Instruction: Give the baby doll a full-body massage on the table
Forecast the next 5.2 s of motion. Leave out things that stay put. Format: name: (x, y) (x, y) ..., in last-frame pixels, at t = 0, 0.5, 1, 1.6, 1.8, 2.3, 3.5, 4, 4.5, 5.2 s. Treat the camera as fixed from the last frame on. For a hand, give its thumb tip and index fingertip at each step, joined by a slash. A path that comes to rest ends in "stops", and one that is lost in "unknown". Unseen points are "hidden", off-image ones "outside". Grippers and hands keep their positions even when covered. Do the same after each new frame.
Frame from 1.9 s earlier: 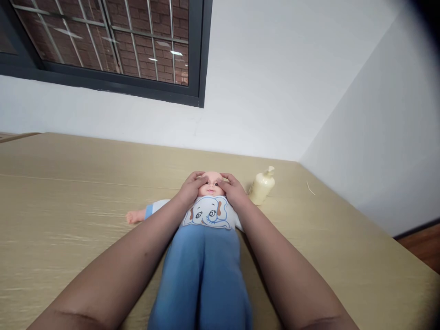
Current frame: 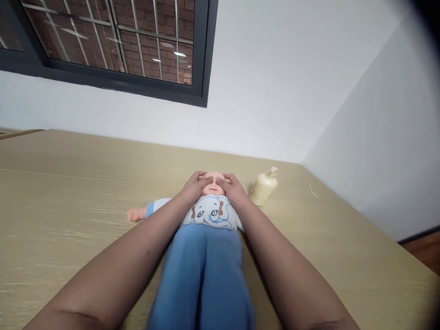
left hand: (214, 178)/(209, 175) (207, 179)/(207, 175) (214, 179)/(208, 174) (211, 178)/(208, 175) (208, 178)/(208, 174) (214, 181)/(208, 173) (215, 194)/(211, 172) (212, 191)/(213, 178) (214, 189)/(209, 174) (216, 189)/(215, 177)
right hand: (217, 179)/(220, 177) (222, 183)/(221, 176) (215, 181)/(220, 175) (220, 181)/(220, 175) (221, 184)/(221, 174) (215, 181)/(220, 174) (214, 193)/(214, 177) (210, 194)/(217, 174) (212, 191)/(216, 173) (213, 189)/(222, 170)

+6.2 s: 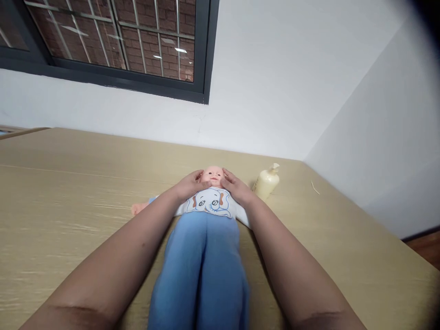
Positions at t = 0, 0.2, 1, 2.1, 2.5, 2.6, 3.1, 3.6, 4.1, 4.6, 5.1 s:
left hand: (215, 182)/(214, 175) (216, 185)/(214, 177) (213, 179)/(214, 176) (214, 177)/(214, 175) (216, 186)/(215, 176) (215, 185)/(214, 176) (215, 180)/(215, 177) (215, 185)/(213, 176) (212, 177)/(214, 177) (216, 187)/(216, 178) (208, 176)/(210, 176)

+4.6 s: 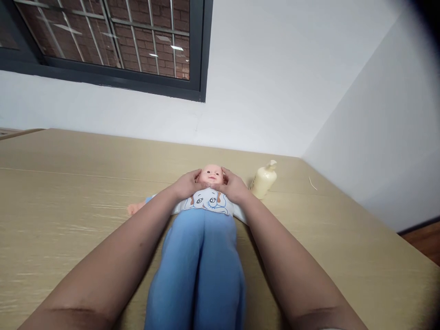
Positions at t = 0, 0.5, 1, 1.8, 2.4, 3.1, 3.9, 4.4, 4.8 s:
baby doll in blue and white outfit: (205, 217) (204, 217) (203, 233) stops
left hand: (214, 185)/(213, 177) (205, 174)/(208, 174) (199, 160)/(198, 165) (260, 156)/(266, 161) (223, 145)/(236, 151) (172, 139)/(193, 142) (181, 146)/(203, 151) (169, 143)/(192, 148) (188, 148)/(211, 156)
right hand: (211, 186)/(215, 169) (221, 176)/(219, 171) (261, 146)/(256, 156) (277, 166)/(267, 159) (264, 150)/(257, 143) (164, 208)/(174, 171) (172, 203)/(183, 168) (171, 207)/(178, 170) (176, 200)/(189, 166)

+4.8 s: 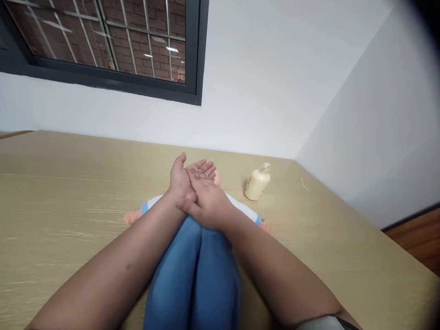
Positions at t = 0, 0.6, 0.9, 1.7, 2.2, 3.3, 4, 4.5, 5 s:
baby doll in blue and white outfit: (199, 233) (199, 233) (199, 233) (199, 233) (199, 233) (199, 233) (199, 233) (199, 233) (196, 215)
left hand: (185, 152)/(207, 159) (176, 149)/(198, 154) (181, 152)/(204, 158) (178, 151)/(200, 157) (175, 149)/(196, 153) (178, 150)/(192, 156) (179, 150)/(190, 154) (203, 176)/(201, 180) (195, 190)/(200, 190)
right hand: (174, 203)/(186, 169) (164, 222)/(182, 171) (175, 202)/(188, 171) (173, 202)/(188, 171) (161, 219)/(180, 173) unknown

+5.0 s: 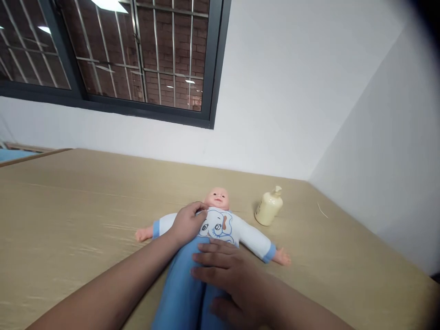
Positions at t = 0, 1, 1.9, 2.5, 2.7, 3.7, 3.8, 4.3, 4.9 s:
baby doll in blue and white outfit: (206, 240) (218, 240) (214, 244) (214, 244) (216, 244) (220, 249) (220, 249) (217, 245) (213, 254)
left hand: (205, 212)/(210, 212) (243, 300)/(251, 308) (208, 212)/(213, 212) (208, 213)/(214, 212) (208, 213)/(215, 212) (227, 263)/(242, 248) (223, 244)/(235, 237) (211, 215)/(214, 213) (211, 214)/(215, 215)
right hand: (210, 311)/(192, 277) (237, 223)/(228, 222) (230, 242)/(219, 231) (215, 270)/(209, 230) (222, 244)/(220, 218) (234, 223)/(227, 218) (234, 223)/(226, 219) (236, 228)/(226, 221) (214, 284)/(203, 241)

